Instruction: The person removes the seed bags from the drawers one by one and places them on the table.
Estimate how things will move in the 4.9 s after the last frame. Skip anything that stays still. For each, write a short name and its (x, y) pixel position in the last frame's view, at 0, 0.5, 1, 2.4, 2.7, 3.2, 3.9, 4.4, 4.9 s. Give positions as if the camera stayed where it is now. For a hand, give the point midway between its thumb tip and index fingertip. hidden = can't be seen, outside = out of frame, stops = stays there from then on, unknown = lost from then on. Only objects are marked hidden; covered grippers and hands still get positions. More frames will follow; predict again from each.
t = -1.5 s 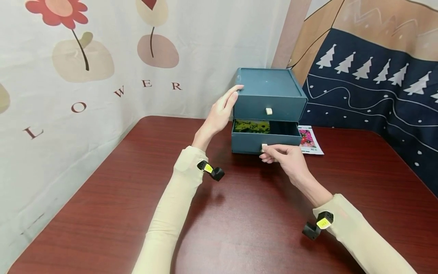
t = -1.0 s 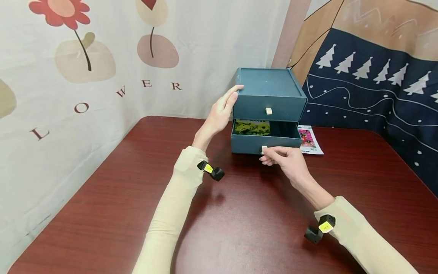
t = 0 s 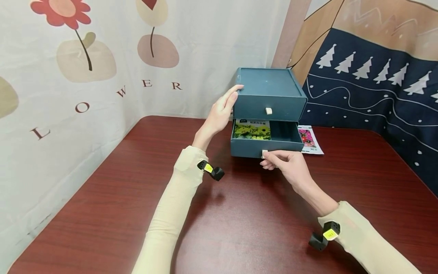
blue plastic drawer with white tab: (267, 142) (267, 143) (268, 145) (269, 150) (269, 151) stops
right hand: (258, 154) (258, 157) (258, 161) (259, 169) (260, 170) (260, 173) (260, 176) stops

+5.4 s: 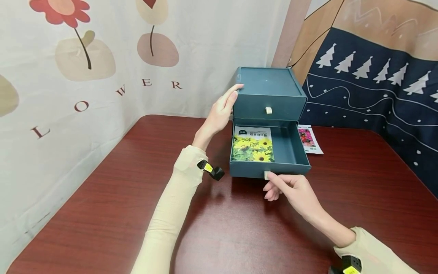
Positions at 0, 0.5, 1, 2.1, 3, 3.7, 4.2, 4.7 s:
right hand: (261, 182) (265, 177) (263, 172) (274, 150) (284, 128) (281, 121) (275, 121) (268, 128)

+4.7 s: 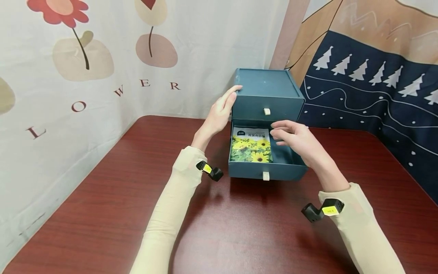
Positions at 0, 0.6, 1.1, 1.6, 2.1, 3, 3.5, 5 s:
yellow sunflower seed bag: (251, 148) (251, 148) (251, 148) (250, 148) (250, 148) (251, 145) (253, 144) (261, 140)
right hand: (267, 128) (262, 133) (262, 136) (262, 138) (264, 138) (260, 140) (261, 137) (268, 132)

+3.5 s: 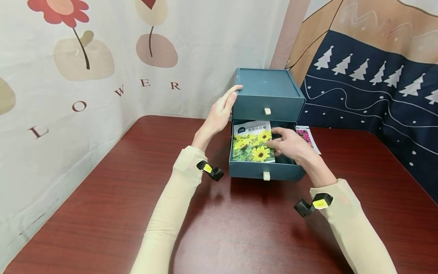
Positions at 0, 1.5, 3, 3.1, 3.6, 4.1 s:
yellow sunflower seed bag: (253, 144) (261, 140) (269, 142) (270, 142) (278, 136) (285, 127)
right hand: (262, 136) (268, 132) (276, 131) (277, 130) (285, 124) (295, 116)

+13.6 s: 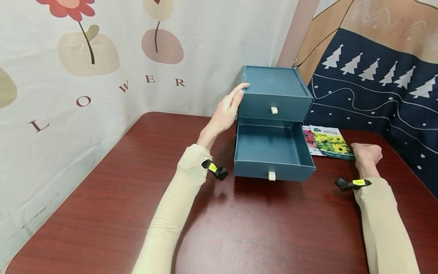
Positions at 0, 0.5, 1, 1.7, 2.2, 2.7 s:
right hand: (349, 146) (349, 142) (350, 137) (349, 125) (345, 118) (340, 111)

